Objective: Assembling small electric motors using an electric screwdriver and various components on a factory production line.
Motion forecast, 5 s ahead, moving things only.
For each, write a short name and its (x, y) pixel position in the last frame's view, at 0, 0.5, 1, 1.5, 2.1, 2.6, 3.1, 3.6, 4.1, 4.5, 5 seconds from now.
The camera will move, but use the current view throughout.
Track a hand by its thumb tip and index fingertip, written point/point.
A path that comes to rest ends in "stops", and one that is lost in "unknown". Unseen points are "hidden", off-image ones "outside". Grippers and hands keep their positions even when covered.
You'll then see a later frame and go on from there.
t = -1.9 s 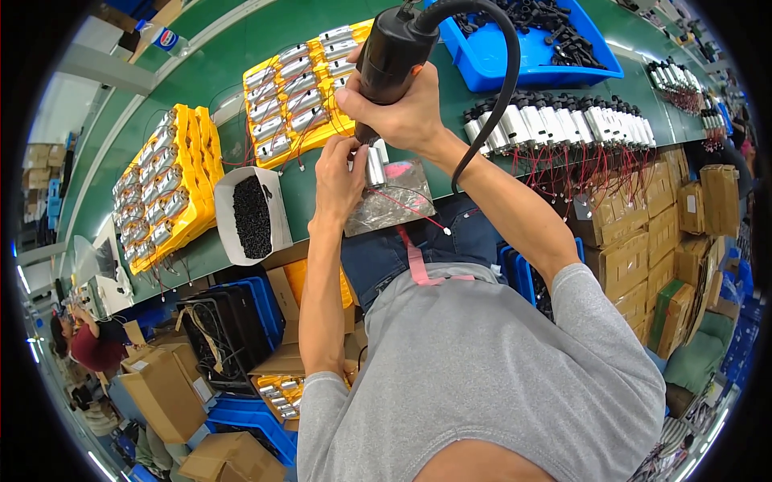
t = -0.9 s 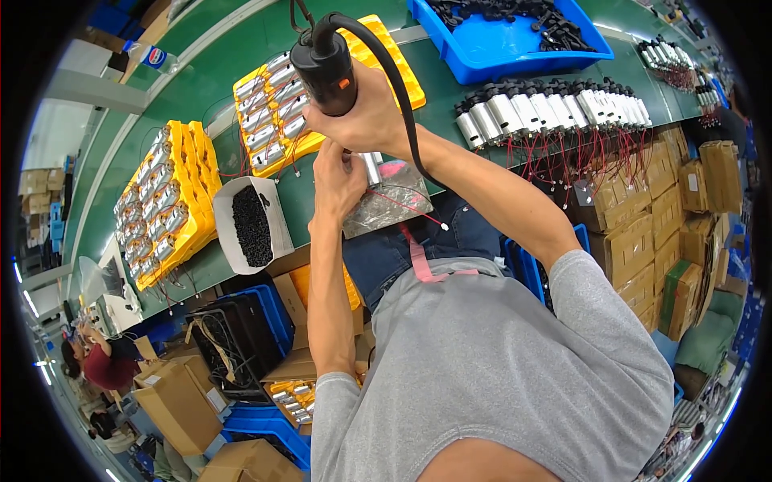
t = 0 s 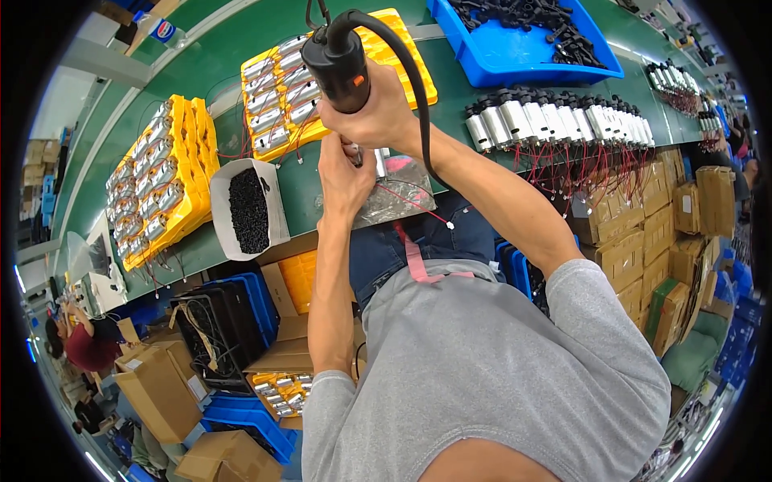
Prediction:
black electric screwdriver: (340, 72) (349, 75) (428, 48) (462, 46) stops
silver motor with black attachment: (380, 163) (380, 163) (381, 150) (378, 143) (578, 114) (578, 111) (575, 110) (576, 110) (574, 113) (577, 115) hidden
left hand: (369, 149)/(355, 138) (372, 151)/(353, 133) (387, 163)/(360, 128) (361, 161)/(339, 132) (587, 119)/(553, 76) (590, 117)/(551, 93) (585, 113)/(567, 119) (592, 113)/(571, 119) (585, 127)/(554, 84) (588, 136)/(555, 107) (543, 239)/(541, 229)
right hand: (317, 108)/(325, 83) (323, 107)/(321, 82) (403, 72)/(411, 22) (398, 167)/(392, 135) (573, 154)/(585, 129) (582, 134)/(584, 120) (595, 128)/(593, 119) (590, 117)/(581, 104) (587, 127)/(581, 102) (590, 130)/(583, 105) (620, 92)/(620, 67)

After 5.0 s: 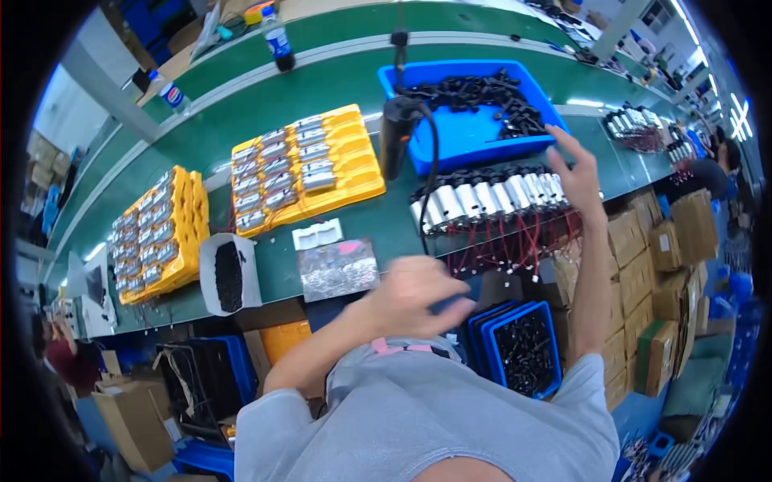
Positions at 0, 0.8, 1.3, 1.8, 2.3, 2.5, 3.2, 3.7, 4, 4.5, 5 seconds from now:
silver motor with red wires: hidden hidden (305, 166) (309, 176) (333, 185) (317, 187) (307, 299) (340, 297) (342, 295) (330, 257) (331, 232)
black plastic crank arm: hidden hidden (455, 67) (303, 158) (339, 152) (327, 147) (360, 263) (361, 264) (361, 264) (344, 227) (338, 212)
left hand: (462, 302)/(458, 293) (325, 168)/(301, 164) (334, 164)/(309, 155) (328, 180)/(304, 173) (337, 180)/(323, 175) (324, 179)/(309, 183) (329, 298)/(327, 296) (361, 302)/(338, 278) (361, 297)/(338, 277) (339, 257)/(316, 250) (345, 237)/(329, 242)
right hand: (551, 152)/(550, 127) (412, 122)/(416, 111) (453, 74)/(457, 63) (314, 182)/(319, 166) (343, 159)/(340, 153) (333, 160)/(330, 152) (338, 248)/(326, 245) (352, 276)/(340, 261) (354, 276)/(337, 256) (336, 235)/(330, 221) (327, 219)/(326, 214)

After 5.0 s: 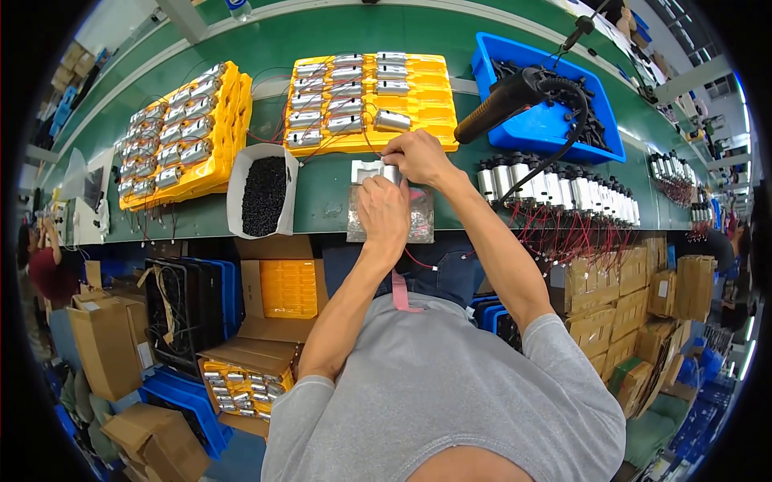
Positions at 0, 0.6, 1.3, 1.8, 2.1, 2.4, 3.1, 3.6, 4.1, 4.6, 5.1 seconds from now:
black electric screwdriver: (499, 105) (499, 105) (473, 110) (456, 151) (485, 164) (494, 172) (474, 175) (492, 169) (408, 92) (405, 95) (366, 92)
left hand: (402, 185)/(384, 185) (260, 180)/(244, 174) (259, 196)/(253, 194) (287, 169)/(282, 159) (398, 195)/(389, 185) (402, 195)/(395, 189) (396, 203)/(389, 203) (399, 205)/(394, 203) (397, 165)/(392, 149) (398, 174)/(387, 161) (398, 177)/(383, 165)
right hand: (387, 161)/(386, 156) (481, 195)/(474, 172) (439, 121)/(453, 98) (427, 167)/(434, 148) (442, 177)/(455, 154) (451, 183)/(464, 149) (437, 190)/(442, 156) (436, 179)/(447, 144) (375, 115)/(385, 100) (374, 117)/(382, 102) (355, 118)/(364, 99)

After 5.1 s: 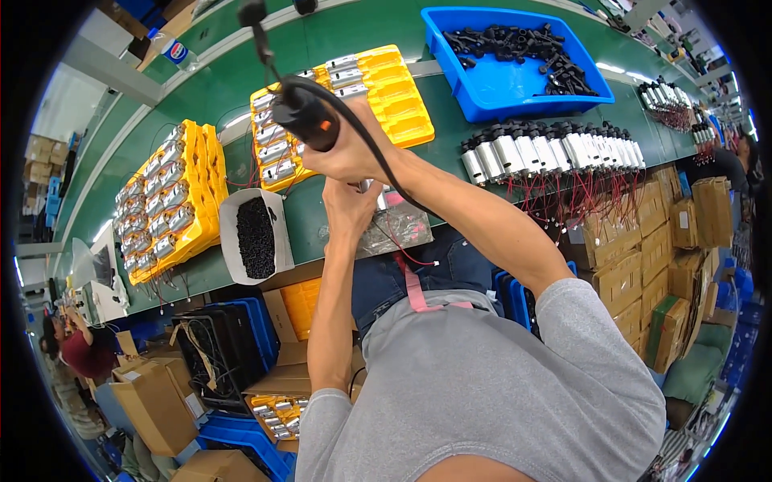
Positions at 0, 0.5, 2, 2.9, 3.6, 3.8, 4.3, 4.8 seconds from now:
black electric screwdriver: (309, 118) (298, 122) (444, 87) stops
silver motor with red wires: (380, 198) (380, 198) (551, 155) hidden hidden hidden hidden hidden
silver motor with red wires: (365, 127) (365, 127) (365, 127) (365, 127) (351, 120) (315, 113) (359, 228) (409, 261)
black plastic crank arm: hidden hidden hidden hidden (460, 91) (462, 88) (614, 87) (458, 181)
left hand: (380, 183)/(362, 175) (378, 179)/(361, 179) (555, 151)/(516, 117) (451, 312)/(465, 285) (350, 131)/(342, 115) (330, 119)/(316, 114) (340, 236)/(375, 215) (411, 276)/(410, 245)
right hand: (309, 146)/(312, 124) (303, 157)/(306, 131) (541, 180)/(561, 157) (647, 188)/(649, 163) (455, 85)/(447, 79) (454, 88)/(449, 89) (623, 63)/(620, 28) (466, 162)/(443, 134)

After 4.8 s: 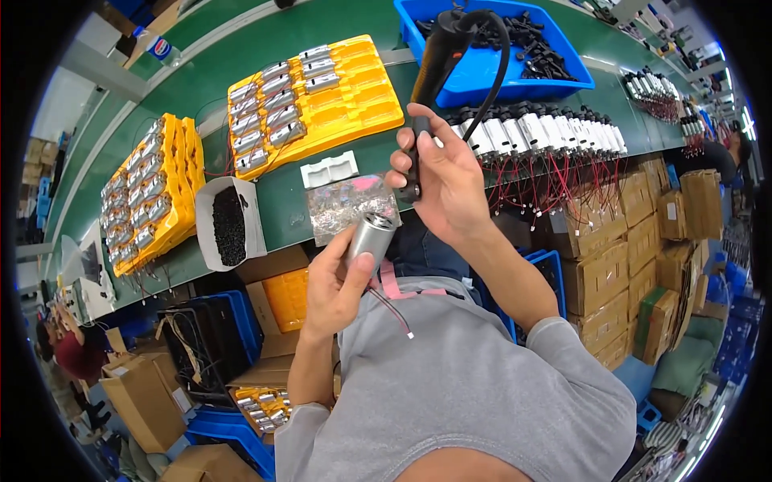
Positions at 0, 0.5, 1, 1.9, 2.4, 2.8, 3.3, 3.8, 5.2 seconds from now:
silver motor with red wires: (370, 242) (378, 241) (371, 241) (359, 241) (347, 239) (349, 226) (339, 172) stops
black plastic crank arm: (415, 159) (390, 169) (380, 173) (347, 185) (361, 205) (362, 195) (345, 150) (348, 149) (351, 151)
left hand: (369, 255)/(372, 226) (379, 249)/(375, 220) (368, 250)/(374, 225) (338, 234)/(367, 246) (341, 242)/(361, 240) (356, 231)/(350, 219) (355, 183)/(336, 180) (355, 178)/(338, 178) (244, 232)/(239, 234)
right hand: (420, 139)/(401, 114) (395, 140)/(365, 125) (372, 149)/(337, 138) (338, 192)/(321, 171) (373, 204)/(352, 190) (359, 198)/(348, 188) (342, 154)/(340, 150) (341, 156)/(337, 149) (448, 76)/(443, 30)

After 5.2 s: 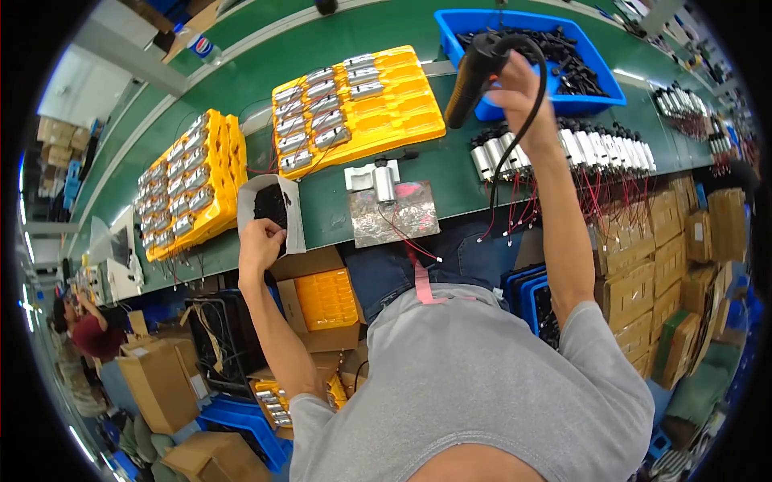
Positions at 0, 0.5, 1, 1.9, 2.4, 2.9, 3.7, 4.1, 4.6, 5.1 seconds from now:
black electric screwdriver: (473, 80) (460, 121) (458, 139) (438, 137) (377, 96) (377, 100) (366, 104) (353, 107) (429, 78) (457, 69)
left hand: (283, 231)/(278, 232) (268, 221)/(267, 219) (380, 197)/(381, 190) (392, 193)/(385, 188) (389, 167)/(380, 160) (391, 172)/(380, 165) (392, 175)/(373, 163) (394, 175)/(374, 164) (399, 188)/(372, 167) (369, 185)/(347, 157)
right hand: (488, 91)/(483, 46) (421, 137)/(423, 107) (411, 163)/(413, 125) (392, 162)/(392, 123) (350, 127)/(348, 106) (348, 128)/(346, 108) (338, 134)/(338, 118) (339, 137)/(336, 118) (449, 84)/(460, 53) (409, 190)/(406, 166)

